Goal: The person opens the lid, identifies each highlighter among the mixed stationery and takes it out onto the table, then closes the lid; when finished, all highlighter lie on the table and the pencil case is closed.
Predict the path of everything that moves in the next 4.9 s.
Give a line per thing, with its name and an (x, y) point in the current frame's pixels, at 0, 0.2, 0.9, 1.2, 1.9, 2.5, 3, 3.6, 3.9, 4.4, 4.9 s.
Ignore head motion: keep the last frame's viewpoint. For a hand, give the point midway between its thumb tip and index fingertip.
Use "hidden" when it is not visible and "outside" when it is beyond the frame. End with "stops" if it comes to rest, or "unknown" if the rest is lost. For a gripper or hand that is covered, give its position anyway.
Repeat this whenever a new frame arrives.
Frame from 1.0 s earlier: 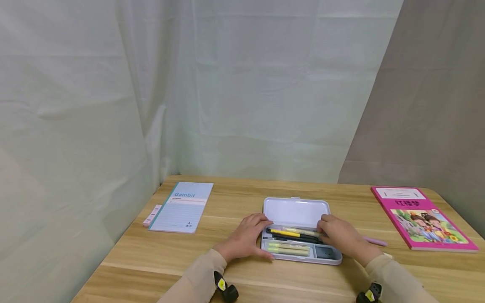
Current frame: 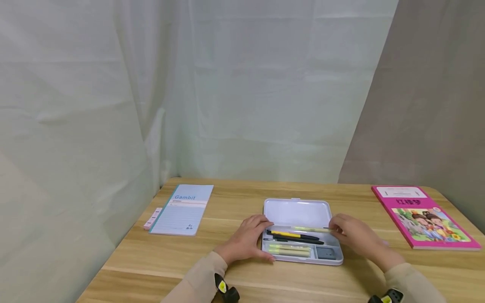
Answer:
pale yellow highlighter: (311, 229) (316, 229) (329, 226) (339, 226) (359, 226) (361, 228) (362, 230) stops
right hand: (324, 234) (326, 234) (342, 231) (353, 232) (373, 234) (374, 235) (375, 235) (375, 237) (374, 237) (374, 237) (373, 232)

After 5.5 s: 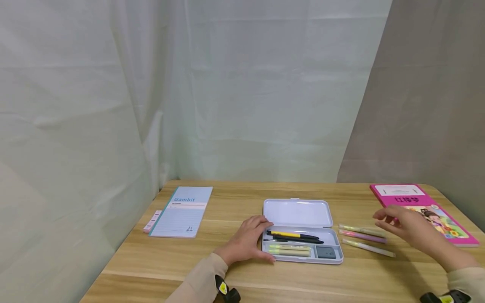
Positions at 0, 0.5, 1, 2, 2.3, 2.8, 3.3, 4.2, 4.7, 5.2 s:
pale yellow highlighter: (289, 252) (289, 252) (289, 252) (289, 252) (289, 252) (289, 253) (289, 253) (290, 254) (292, 252) (298, 247)
right hand: (368, 223) (356, 224) (333, 237) (299, 255) (297, 257) (298, 263) (300, 261) (298, 258) (299, 253) (306, 250)

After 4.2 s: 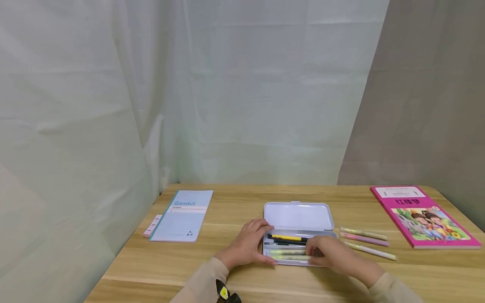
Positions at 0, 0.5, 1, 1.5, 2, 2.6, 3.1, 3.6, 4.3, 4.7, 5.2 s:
pale yellow highlighter: (292, 258) (294, 255) (300, 250) (313, 245) (332, 237) (354, 236) (361, 238) (364, 240) (369, 245) stops
right hand: (300, 261) (300, 257) (308, 253) (321, 249) (342, 240) (365, 240) (375, 243) (379, 247) (383, 250) stops

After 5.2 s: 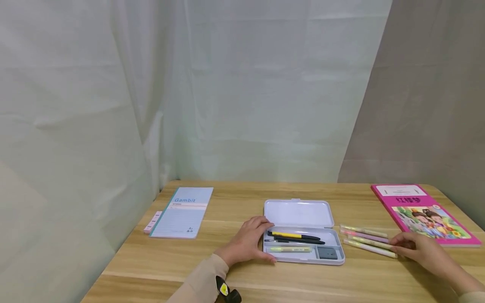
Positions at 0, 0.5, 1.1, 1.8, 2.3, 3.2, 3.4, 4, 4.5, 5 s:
right hand: (384, 247) (385, 239) (372, 227) (348, 223) (328, 230) (303, 249) (300, 250) stops

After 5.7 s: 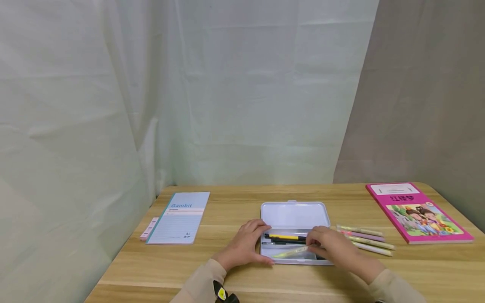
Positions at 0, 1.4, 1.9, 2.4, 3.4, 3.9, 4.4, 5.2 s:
pale yellow highlighter: (293, 252) (321, 237) (338, 237) (354, 245) (364, 250) stops
right hand: (299, 249) (333, 239) (349, 240) (366, 250) (382, 257) stops

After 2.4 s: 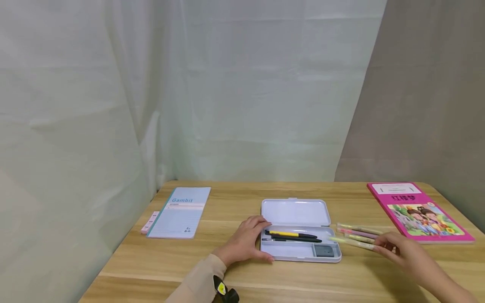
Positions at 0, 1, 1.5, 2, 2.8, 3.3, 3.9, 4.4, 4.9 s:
pale yellow highlighter: (354, 243) (364, 249) (365, 250) (366, 251) (365, 252) (369, 252) stops
right hand: (366, 249) (381, 256) (383, 258) (382, 261) (380, 259) (377, 249) (356, 232) (335, 223) (324, 217)

